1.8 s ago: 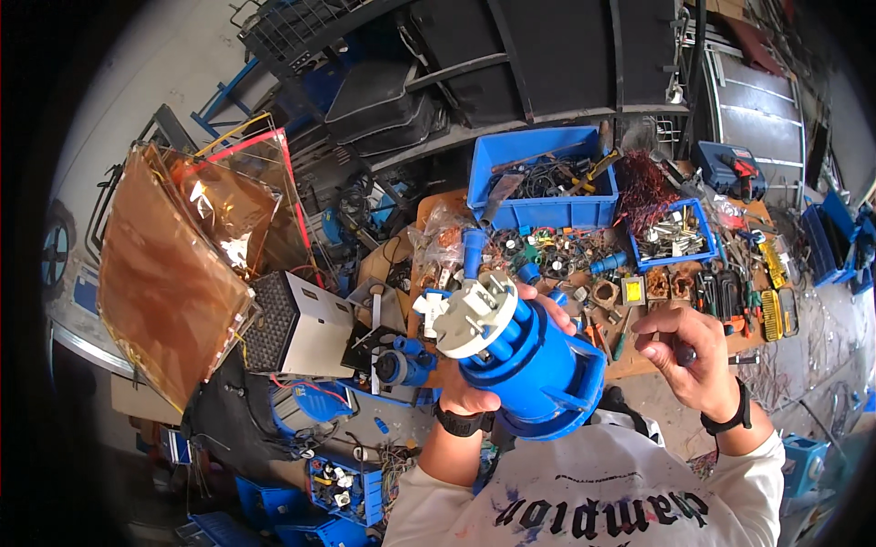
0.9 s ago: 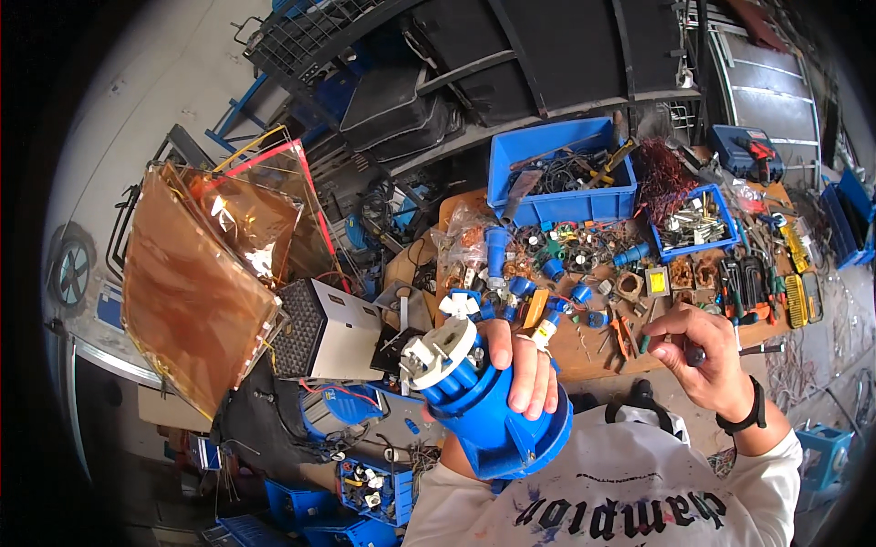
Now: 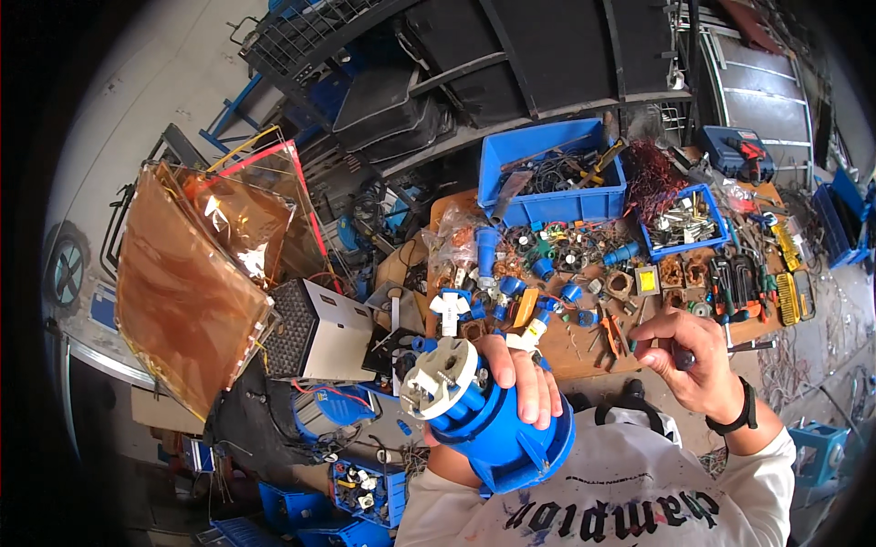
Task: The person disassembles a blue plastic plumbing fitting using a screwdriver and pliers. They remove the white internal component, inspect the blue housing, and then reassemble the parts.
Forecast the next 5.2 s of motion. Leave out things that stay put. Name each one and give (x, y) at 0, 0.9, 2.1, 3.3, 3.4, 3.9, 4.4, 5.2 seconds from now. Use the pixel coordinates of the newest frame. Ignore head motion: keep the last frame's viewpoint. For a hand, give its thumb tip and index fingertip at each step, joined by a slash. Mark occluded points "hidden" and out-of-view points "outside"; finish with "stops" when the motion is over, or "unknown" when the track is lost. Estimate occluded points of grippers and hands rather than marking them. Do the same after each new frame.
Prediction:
blue plastic fitting with white insert: (489, 414) (544, 404) (560, 366) (569, 362) (570, 361) (575, 360) stops
red-handled screwdriver: (682, 357) (640, 356) (639, 315) (650, 304) (650, 299) (651, 293) stops
left hand: (425, 438)/(500, 380) (483, 440)/(569, 355) (508, 403)/(589, 296) (523, 395)/(597, 286) (522, 394)/(596, 281) (535, 393)/(591, 283) (534, 381)/(597, 293) (540, 378)/(604, 297)
right hand: (636, 360)/(641, 339) (583, 371)/(585, 348) (592, 313)/(592, 308) (600, 316)/(602, 312) (599, 312)/(602, 309) (603, 305)/(602, 300) (602, 302)/(602, 297) (606, 298)/(605, 301)

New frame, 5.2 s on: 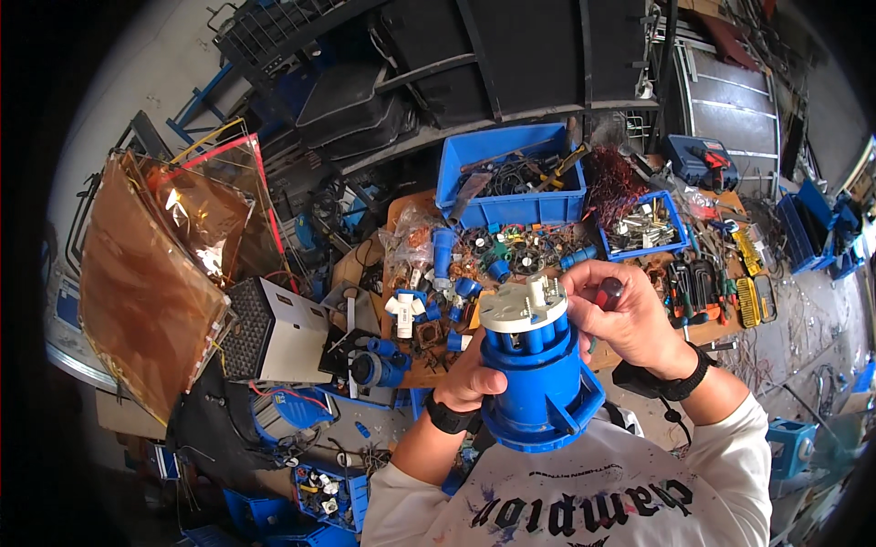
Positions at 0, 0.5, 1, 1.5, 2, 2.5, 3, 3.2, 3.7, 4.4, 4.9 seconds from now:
blue plastic fitting with white insert: (535, 366) (518, 370) (520, 334) (514, 315) (529, 322) (486, 339) (488, 363) (496, 362) (490, 358) (476, 366) (480, 362)
red-handled screwdriver: (608, 293) (588, 306) (570, 307) (569, 321) (602, 293) (627, 327) (616, 331) (615, 338) (613, 320) stops
left hand: (496, 382)/(560, 300) (461, 384)/(541, 308) (488, 351)/(490, 277) (567, 341)/(517, 281) (562, 335)/(525, 276) (494, 342)/(466, 321) (496, 364)/(467, 351) (502, 362)/(473, 349) (499, 357)/(472, 348) (485, 367)/(458, 356) (491, 363)/(467, 353)
right hand: (563, 302)/(561, 304) (542, 318)/(545, 314) (538, 312)/(543, 288) (538, 316)/(542, 291) (558, 291)/(566, 269) (645, 303)/(627, 319) (624, 341)/(620, 343) (620, 346)/(624, 348) (598, 350)/(608, 333) (589, 355)/(601, 347) (575, 382)/(581, 379)

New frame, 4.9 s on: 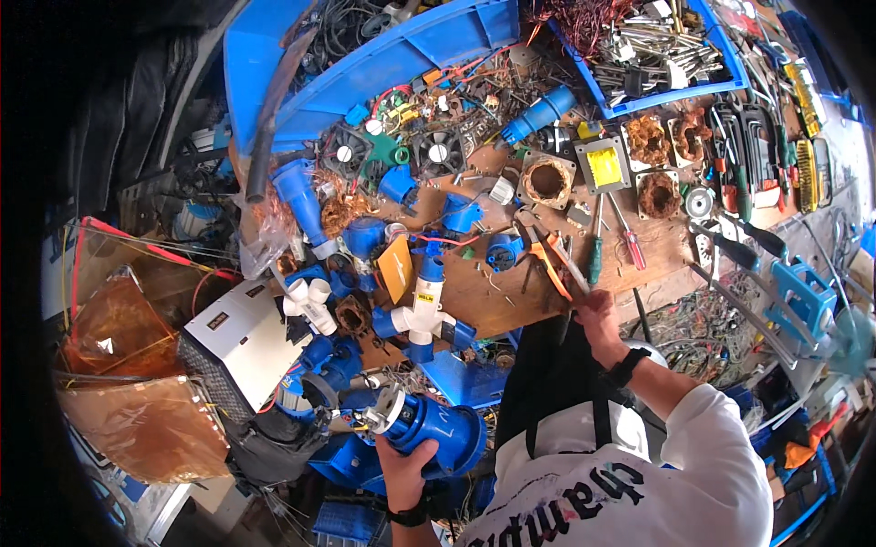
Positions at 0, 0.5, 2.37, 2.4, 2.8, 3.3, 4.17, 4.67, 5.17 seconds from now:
blue plastic fitting with white insert: (423, 428) (422, 429) hidden hidden hidden hidden hidden outside outside

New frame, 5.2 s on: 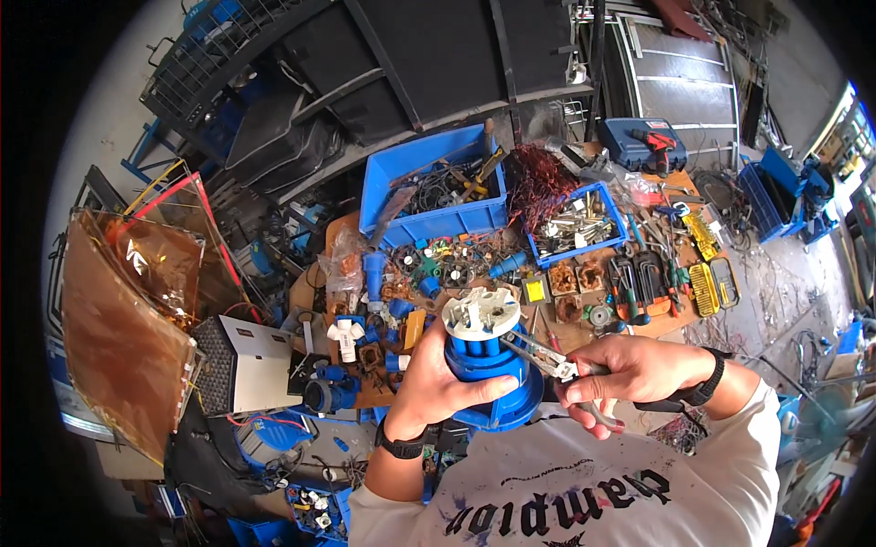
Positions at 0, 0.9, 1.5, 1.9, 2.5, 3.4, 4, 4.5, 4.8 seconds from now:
blue plastic fitting with white insert: (490, 357) (491, 347) (494, 346) (493, 348) (498, 356) (509, 368) stops
grey-handled long-nose pliers: (565, 372) (574, 349) (569, 340) (574, 342) (577, 356) (577, 364) (573, 373) (573, 368) (573, 365)
left hand: (514, 386)/(491, 306) (519, 370)/(495, 302) (523, 359)/(493, 297) (515, 368)/(490, 298) (517, 382)/(499, 304) (525, 394)/(518, 318) (525, 403)/(517, 323) (528, 400)/(521, 325) unknown
right hand: (566, 392)/(591, 398) (577, 370)/(604, 375) (581, 360)/(585, 351) (581, 367)/(574, 372) (584, 374)/(575, 392) (589, 395)/(580, 408) (567, 403)/(606, 406) (571, 400)/(614, 391) (574, 397)/(612, 382)

